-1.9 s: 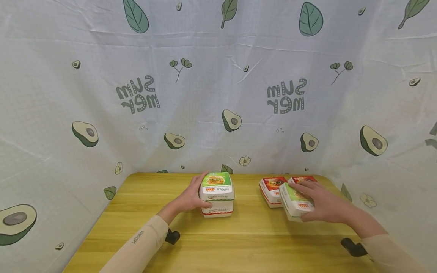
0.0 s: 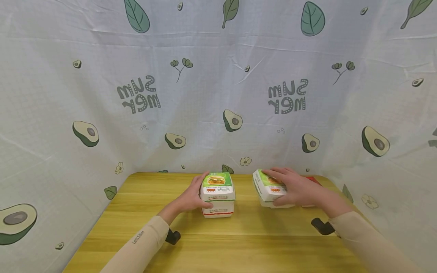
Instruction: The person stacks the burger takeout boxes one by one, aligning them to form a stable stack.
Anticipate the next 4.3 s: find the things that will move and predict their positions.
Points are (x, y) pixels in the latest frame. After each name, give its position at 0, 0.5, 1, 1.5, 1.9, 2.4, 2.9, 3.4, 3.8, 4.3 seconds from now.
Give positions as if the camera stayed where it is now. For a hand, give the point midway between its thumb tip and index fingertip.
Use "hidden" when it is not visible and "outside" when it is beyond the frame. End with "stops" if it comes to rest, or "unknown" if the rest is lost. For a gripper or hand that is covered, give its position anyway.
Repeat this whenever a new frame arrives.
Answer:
green and white burger box: (271, 187) (263, 185) (254, 180) (245, 177) (240, 176) (234, 175) (231, 174) (227, 174) stops
right hand: (276, 189) (268, 186) (259, 181) (250, 178) (245, 177) (239, 177) (236, 175) (233, 177) stops

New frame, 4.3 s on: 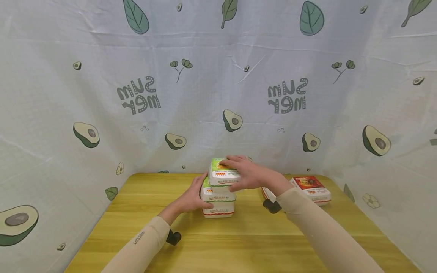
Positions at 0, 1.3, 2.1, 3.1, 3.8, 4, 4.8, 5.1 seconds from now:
left hand: (219, 189) (221, 191) (222, 193) (219, 181) (217, 171) stops

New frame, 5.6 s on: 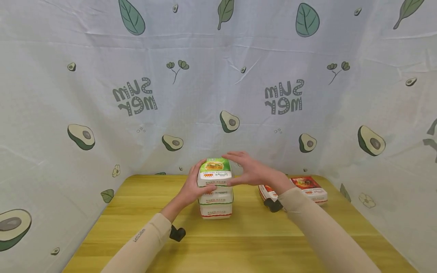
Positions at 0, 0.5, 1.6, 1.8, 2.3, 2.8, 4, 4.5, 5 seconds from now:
right hand: (231, 171) (252, 165) (271, 176) (272, 177) (274, 182) (276, 188) (279, 195) stops

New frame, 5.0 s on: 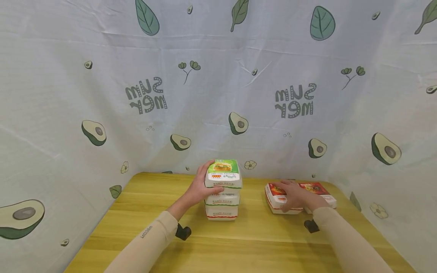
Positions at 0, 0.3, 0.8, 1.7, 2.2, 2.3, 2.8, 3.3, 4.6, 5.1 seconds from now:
red and white burger box: (284, 198) (284, 198) (284, 196) (282, 191) (279, 186) (278, 185) (273, 181) (269, 177) (263, 166) (258, 161)
right hand: (286, 199) (286, 199) (285, 197) (283, 192) (281, 186) (280, 185) (276, 182) (274, 178) (268, 168) (263, 162)

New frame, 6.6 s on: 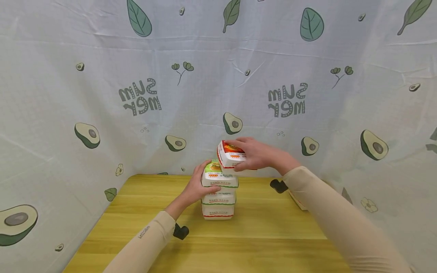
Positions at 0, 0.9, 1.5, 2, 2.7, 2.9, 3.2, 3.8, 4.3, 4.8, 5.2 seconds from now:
red and white burger box: (234, 155) (227, 156) (224, 158) (221, 159) stops
left hand: (223, 174) (223, 173) (221, 172) (222, 173) (224, 174) (224, 174) (224, 175) (214, 164) (218, 157) stops
right hand: (237, 156) (232, 157) (229, 159) (227, 161) stops

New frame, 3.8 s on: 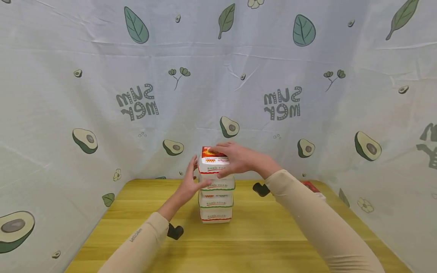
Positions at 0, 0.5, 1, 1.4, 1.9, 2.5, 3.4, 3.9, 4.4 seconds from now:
left hand: (211, 167) (215, 160) stops
right hand: (221, 164) (220, 164) (220, 165) (221, 165) (226, 157) (249, 155) (279, 165) (290, 173) (298, 179)

